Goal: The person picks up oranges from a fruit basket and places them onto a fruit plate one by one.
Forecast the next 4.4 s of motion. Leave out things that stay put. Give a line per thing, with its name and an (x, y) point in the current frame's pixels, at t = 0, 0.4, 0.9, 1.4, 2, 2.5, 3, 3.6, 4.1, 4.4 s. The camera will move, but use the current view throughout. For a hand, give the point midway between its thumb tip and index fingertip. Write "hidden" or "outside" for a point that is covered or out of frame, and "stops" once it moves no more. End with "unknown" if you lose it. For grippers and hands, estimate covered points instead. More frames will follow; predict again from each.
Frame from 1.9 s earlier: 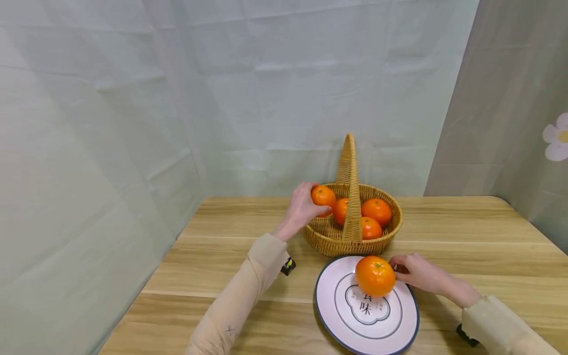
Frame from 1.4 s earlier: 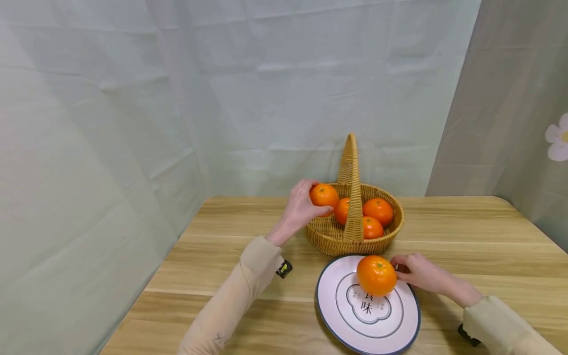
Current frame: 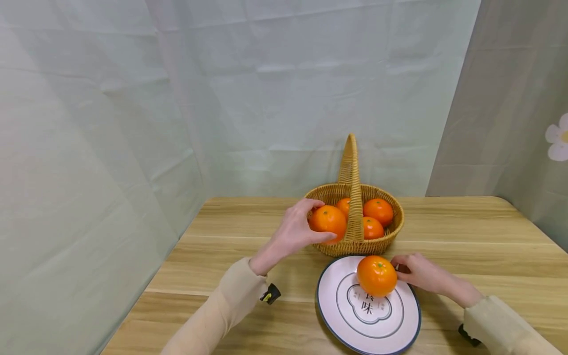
orange: (328, 224) (327, 232) (329, 245) (333, 259) (338, 269) (339, 272) (342, 274) stops
left hand: (320, 222) (319, 230) (322, 243) (326, 257) (332, 267) (333, 271) (336, 273) (339, 273) unknown

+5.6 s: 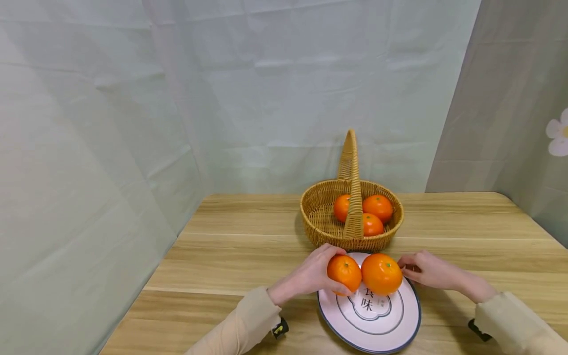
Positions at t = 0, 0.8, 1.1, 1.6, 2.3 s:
left hand: (339, 274) (328, 250) (323, 237) (323, 220) (329, 211)

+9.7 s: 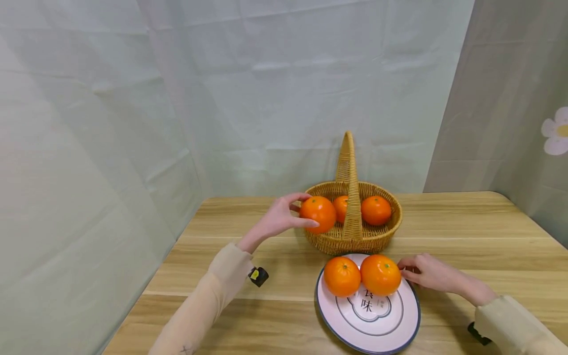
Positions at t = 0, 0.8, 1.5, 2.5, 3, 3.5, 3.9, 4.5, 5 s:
large orange: (318, 215) (325, 232) (340, 246) (355, 285) (359, 308) (358, 318) stops
left hand: (306, 212) (314, 229) (327, 244) (342, 282) (345, 303) (345, 313) stops

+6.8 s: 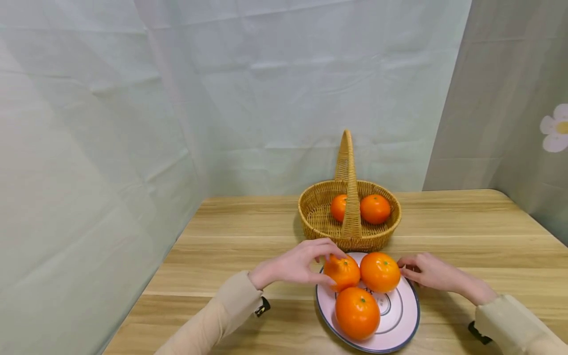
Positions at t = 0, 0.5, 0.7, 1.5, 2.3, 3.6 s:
left hand: (331, 273) (314, 261) (311, 262) (310, 277) (311, 282) (311, 283)
right hand: (389, 273) (389, 273) (389, 273) (389, 274) (389, 274) (398, 232)

